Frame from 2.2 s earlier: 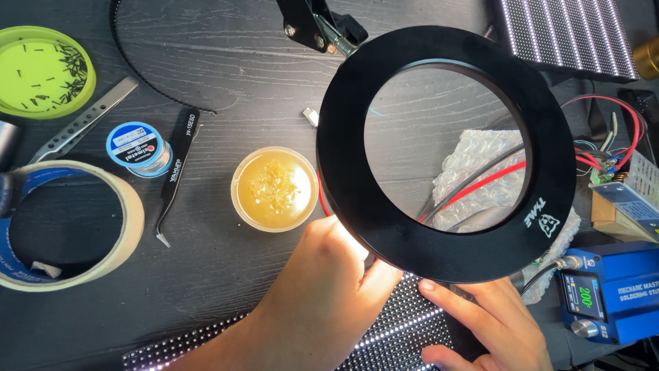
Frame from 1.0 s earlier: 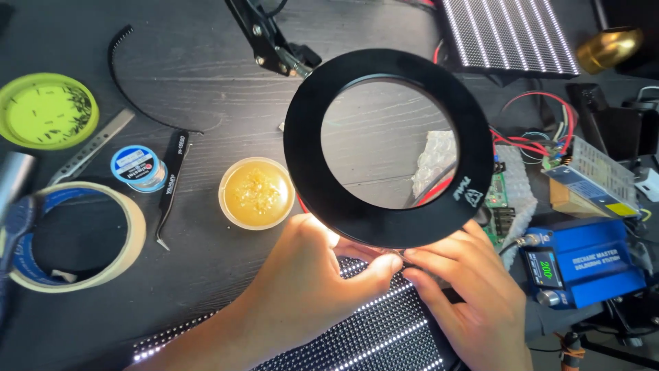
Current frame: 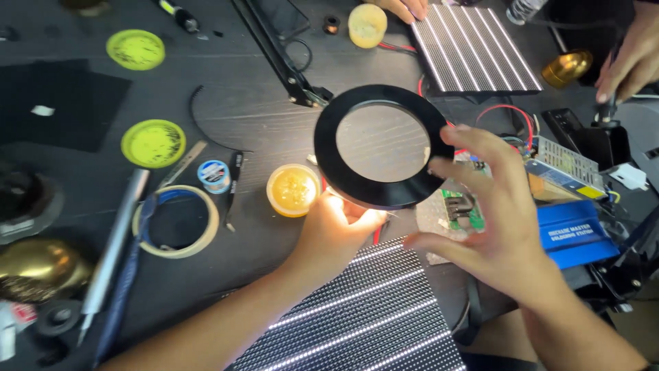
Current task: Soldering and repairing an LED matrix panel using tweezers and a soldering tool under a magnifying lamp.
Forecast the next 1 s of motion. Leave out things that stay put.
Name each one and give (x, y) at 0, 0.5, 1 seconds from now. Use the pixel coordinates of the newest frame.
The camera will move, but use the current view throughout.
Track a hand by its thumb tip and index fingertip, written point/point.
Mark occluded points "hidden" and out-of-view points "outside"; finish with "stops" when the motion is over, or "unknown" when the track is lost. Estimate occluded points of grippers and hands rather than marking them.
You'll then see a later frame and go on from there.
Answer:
black ring magnifying lamp: (384, 145) (383, 145) (391, 129)
left hand: (383, 214)/(366, 229) (373, 221)/(343, 249) (376, 217)/(363, 210)
right hand: (409, 239)/(433, 160) (268, 85)/(273, 30) (269, 47)/(270, 33)

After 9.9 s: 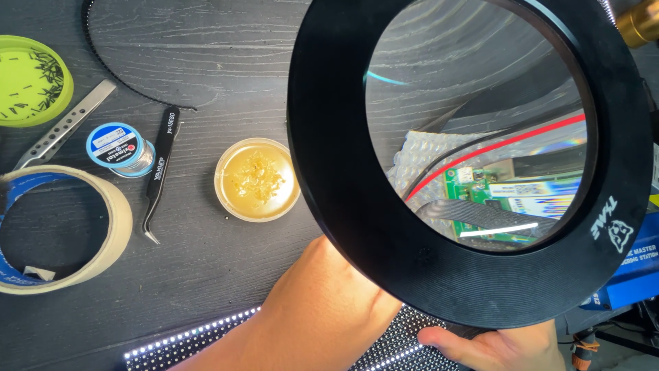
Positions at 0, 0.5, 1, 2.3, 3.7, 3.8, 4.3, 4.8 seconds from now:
LED matrix panel: (391, 350) (391, 350) (391, 350) (391, 350) (391, 350) (391, 350) (391, 350) outside
left hand: (402, 267)/(419, 254) (403, 272)/(418, 258) (395, 267)/(411, 260) (402, 268)/(417, 256) (503, 368)/outside (502, 368)/outside outside unknown
right hand: (422, 341)/(457, 276) (420, 334)/(467, 302) (416, 335)/(459, 296) (418, 338)/(459, 284) outside outside outside outside

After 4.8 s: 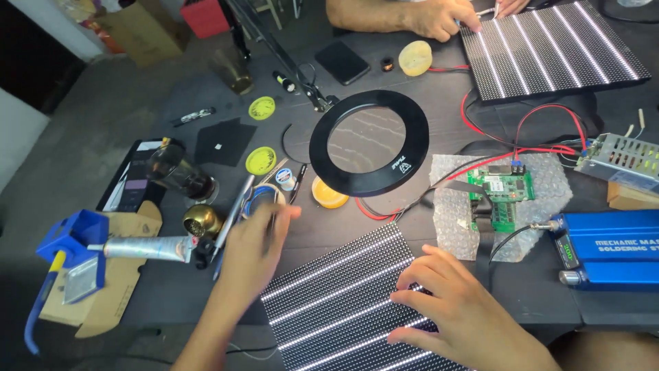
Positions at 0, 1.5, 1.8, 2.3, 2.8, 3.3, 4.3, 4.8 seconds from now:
LED matrix panel: (352, 309) (329, 296) (335, 289) (339, 290) (334, 285) stops
round tub of yellow flux: (329, 192) (329, 192) (329, 192) (329, 192) (329, 192) (327, 189) (399, 287) (395, 288)
silver perforated tweezers: (274, 218) (252, 283) (259, 270) (280, 224) (281, 202) (314, 193) (320, 336) (344, 314)
left hand: (285, 218)/(294, 216) (276, 280)/(258, 279) (282, 263)/(267, 265) (295, 208)/(282, 221) (290, 186)/(285, 196) (346, 204)/(318, 190) (337, 312)/(334, 282) (360, 311)/(362, 302)
right hand: (388, 338)/(392, 304) (379, 355)/(382, 316) (380, 348)/(383, 310) (379, 341)/(386, 305) (379, 347)/(387, 302) (387, 363)/(358, 350) (392, 319)/(396, 260) (382, 314)/(389, 259)

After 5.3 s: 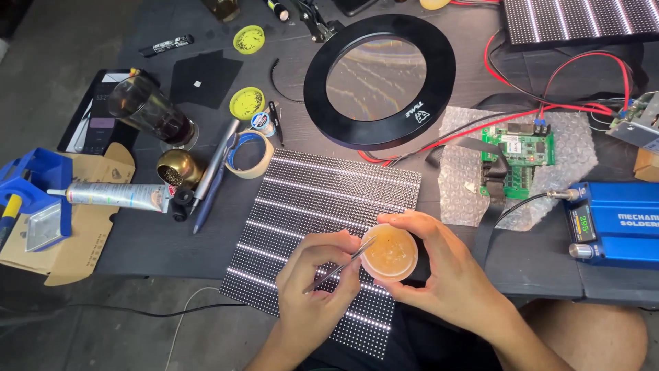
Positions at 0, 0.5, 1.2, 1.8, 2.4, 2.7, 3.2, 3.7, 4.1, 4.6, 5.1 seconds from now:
round tub of yellow flux: (389, 253) (389, 253) (390, 253) (388, 255) (491, 265) (546, 269) (516, 256) (518, 250) stops
silver perforated tweezers: (338, 268) (346, 267) (345, 267) (329, 262) (320, 174) (381, 169) (368, 131) (396, 103) (392, 104) stops
left hand: (354, 260)/(349, 261) (359, 264)/(357, 264) (360, 264)/(355, 266) (344, 262)/(332, 263) (335, 184)/(334, 178) (375, 166)/(384, 158) (385, 136)/(390, 146) (414, 146)/(410, 115) (408, 125)/(406, 114) (407, 127)/(404, 119) (401, 129)/(402, 119)
right hand: (377, 281)/(388, 224) (377, 280)/(389, 224) (377, 280)/(387, 224) (378, 285)/(389, 226) (484, 302)/(498, 232) (532, 299)/(553, 235) (498, 288)/(521, 219) (373, 234)/(395, 200) (388, 207)/(424, 158) stops

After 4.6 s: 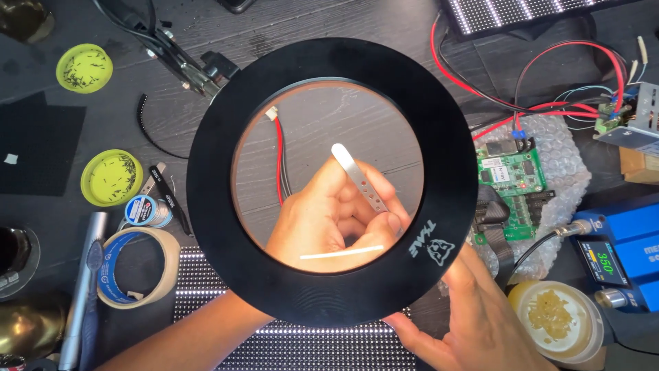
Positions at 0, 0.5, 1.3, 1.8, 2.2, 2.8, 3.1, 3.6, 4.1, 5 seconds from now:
round tub of yellow flux: (556, 322) (556, 322) (556, 322) (556, 322) (556, 322) (556, 322) (556, 322) (556, 322) (588, 331) (456, 277)
silver perforated tweezers: (362, 183) (359, 181) (345, 173) (358, 182) (364, 184) (362, 185) (354, 181) (365, 194) (371, 216) (348, 239)
left hand: (399, 220)/(389, 203) (387, 222)/(383, 201) (374, 203)/(368, 183) (396, 222)/(386, 205) (402, 223)/(392, 210) (403, 221)/(388, 206) (393, 219)/(382, 204) (415, 245)/(396, 205) (405, 250)/(415, 239) (397, 280)/(400, 254)
right hand: (388, 321)/(414, 238) (389, 315)/(418, 238) (392, 315)/(426, 239) (388, 316)/(424, 229) (389, 314)/(422, 228) (388, 313)/(418, 231) (411, 324)/(435, 271) outside/(594, 275) outside/(629, 298) (425, 317)/(479, 247)

